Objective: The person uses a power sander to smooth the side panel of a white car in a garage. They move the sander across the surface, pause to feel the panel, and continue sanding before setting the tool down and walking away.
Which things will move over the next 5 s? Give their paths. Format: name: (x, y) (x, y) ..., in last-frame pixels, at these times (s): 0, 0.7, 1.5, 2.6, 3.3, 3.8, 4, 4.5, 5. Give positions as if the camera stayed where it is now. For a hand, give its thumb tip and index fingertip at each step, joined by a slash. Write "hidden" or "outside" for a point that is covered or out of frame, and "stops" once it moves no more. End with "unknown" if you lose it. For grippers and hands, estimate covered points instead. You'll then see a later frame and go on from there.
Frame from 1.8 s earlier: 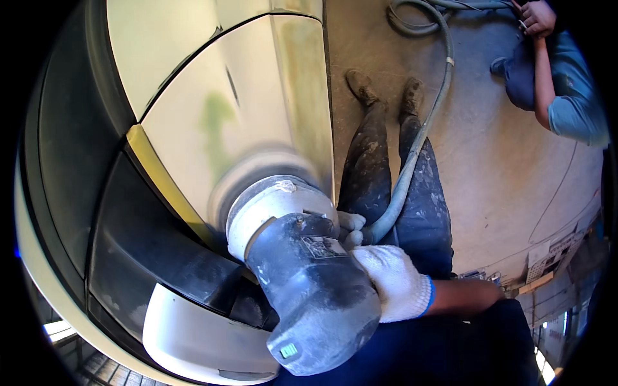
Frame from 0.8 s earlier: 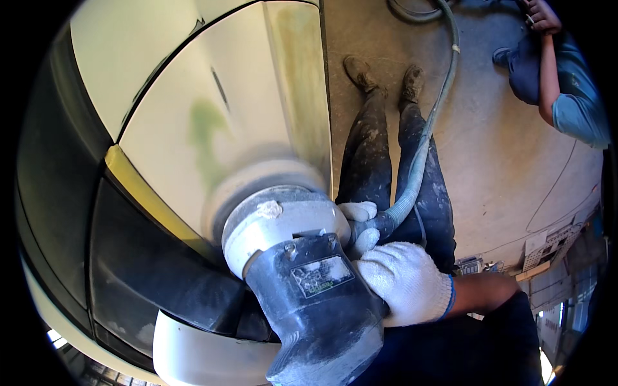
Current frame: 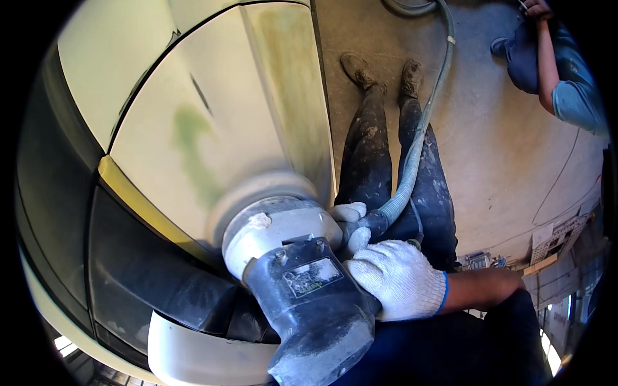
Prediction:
grey power sander with hose: (297, 282) (313, 272) (275, 271) (293, 237) (283, 217) (298, 249) (286, 223) (299, 244) (338, 134)
left hand: (324, 257)/(322, 244) (322, 255)/(319, 241) (317, 224)/(311, 208) (316, 212)/(306, 196) (316, 192)/(305, 177) (321, 215)/(309, 200) (315, 183)/(300, 168) (322, 203)/(305, 187) (304, 241)/(275, 241)
right hand: (361, 310)/(342, 265) (373, 302)/(360, 263) (326, 284)/(320, 265) (344, 251)/(329, 229) (333, 243)/(322, 218) (340, 258)/(331, 241) (334, 239)/(324, 222) (343, 246)/(336, 233) (354, 159)/(358, 159)

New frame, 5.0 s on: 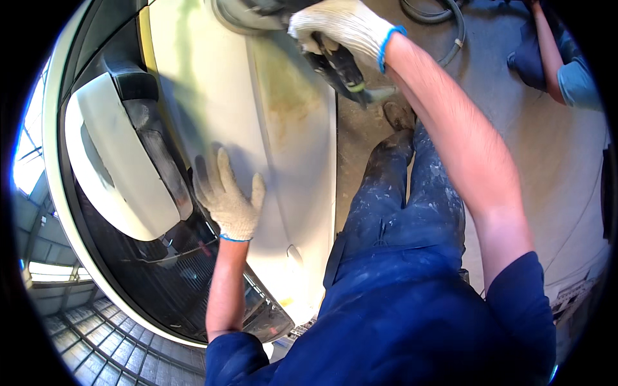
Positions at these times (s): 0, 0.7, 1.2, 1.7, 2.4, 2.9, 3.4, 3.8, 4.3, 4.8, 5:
grey power sander with hose: (280, 14) (407, 85) (411, 78) (398, 84) (425, 98) (300, 82) (225, 78) (219, 85) (221, 79) (253, 11) (292, 32)
left hand: (257, 172)/(221, 147) (251, 133)/(211, 98) (241, 77)/(195, 47) (233, 57)/(185, 29) (239, 89)/(191, 58) (248, 167)/(215, 137) (240, 191)/(232, 169) (243, 199)/(240, 180) (243, 200)/(242, 182) (240, 195)/(234, 174) (244, 151)/(218, 121)
right hand: (296, 41)/(306, 50) (407, 122)/(405, 122) (410, 120)/(409, 114) (403, 159)/(405, 137) (432, 137)/(447, 99) (326, 115)/(325, 68) (261, 111)/(247, 58) (251, 108)/(249, 55) (253, 103)/(254, 54) (265, 35)/(280, 13) (298, 51)/(309, 27)

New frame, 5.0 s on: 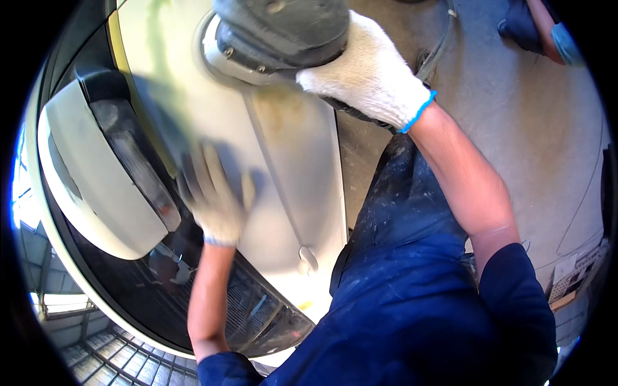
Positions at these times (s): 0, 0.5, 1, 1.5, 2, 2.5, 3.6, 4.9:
grey power sander with hose: (275, 39) (293, 64) (243, 87) (197, 100) (184, 107) (317, 61) (395, 93) (294, 71)
left hand: (242, 171)/(210, 144) (253, 162)/(205, 132) (249, 175)/(206, 150) (241, 199)/(232, 176) (241, 200)/(232, 177) (221, 101)/(166, 80) (245, 161)/(193, 141) (253, 157)/(206, 128)
right hand: (285, 60)/(295, 30) (316, 88)/(321, 53) (275, 119)/(270, 77) (245, 119)/(236, 82) (233, 125)/(226, 78) (346, 88)/(346, 59) (412, 122)/(416, 93) (329, 110)/(322, 59)

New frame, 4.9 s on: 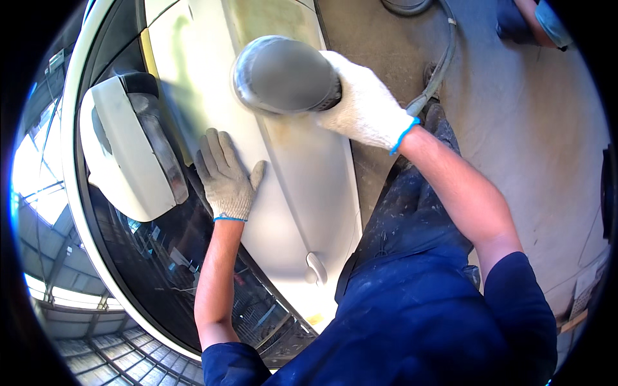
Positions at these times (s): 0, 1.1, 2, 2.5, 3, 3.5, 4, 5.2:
grey power sander with hose: (286, 76) (311, 46) (255, 95) (262, 112) (307, 87) (215, 123) (243, 181) (434, 80)
left hand: (261, 159)/(219, 130) (257, 158)/(221, 125) (273, 201)/(244, 176) (247, 191)/(228, 164) (248, 135)/(206, 110) (272, 214)/(260, 190) (293, 236)/(298, 224) (225, 85)/(189, 60)
right hand: (318, 108)/(309, 65) (307, 89)/(305, 53) (276, 126)/(270, 86) (276, 130)/(271, 101) (338, 115)/(333, 85) (252, 130)/(243, 97) (275, 183)/(255, 145) (443, 98)/(447, 91)

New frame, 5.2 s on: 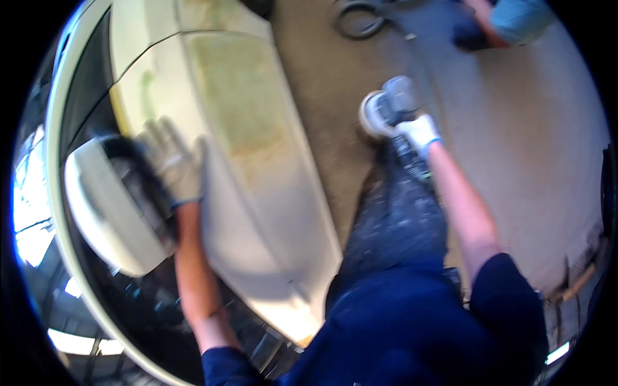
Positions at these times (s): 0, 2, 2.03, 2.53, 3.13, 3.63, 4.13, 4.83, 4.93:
grey power sander with hose: (388, 109) (403, 95) stops
left hand: (196, 142)/(163, 120) (247, 256)/(242, 242) (247, 256)/(241, 242) (248, 255)/(241, 240) (263, 227)/(254, 216) (283, 208)/(280, 197) (282, 179)/(281, 165) (234, 183)/(239, 175) (238, 184)/(243, 178)
right hand: (396, 129)/(399, 121) (441, 156)/(443, 151) (440, 162)/(441, 158) (446, 165)/(445, 167) (448, 159)/(447, 163) (444, 191)/(443, 191) (428, 244)/(426, 240) (435, 227)/(438, 218) (441, 233)/(441, 227)

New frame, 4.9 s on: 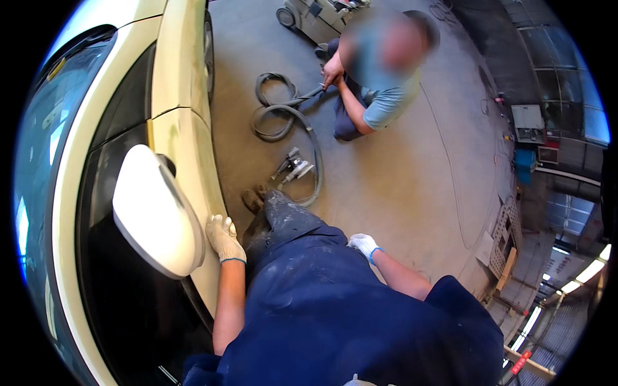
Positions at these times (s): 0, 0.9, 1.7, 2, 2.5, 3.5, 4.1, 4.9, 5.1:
left hand: (217, 214)/(216, 213) (279, 124)/(270, 121) (210, 41)/(204, 46) (211, 35)/(201, 41) (204, 15)/(195, 17) outside outside outside outside
right hand: (349, 242)/(348, 240) (351, 216)/(346, 213) (314, 89)/(313, 88) (325, 94)/(323, 96) (327, 41)/(326, 42) (329, 18)/(328, 20) outside outside outside

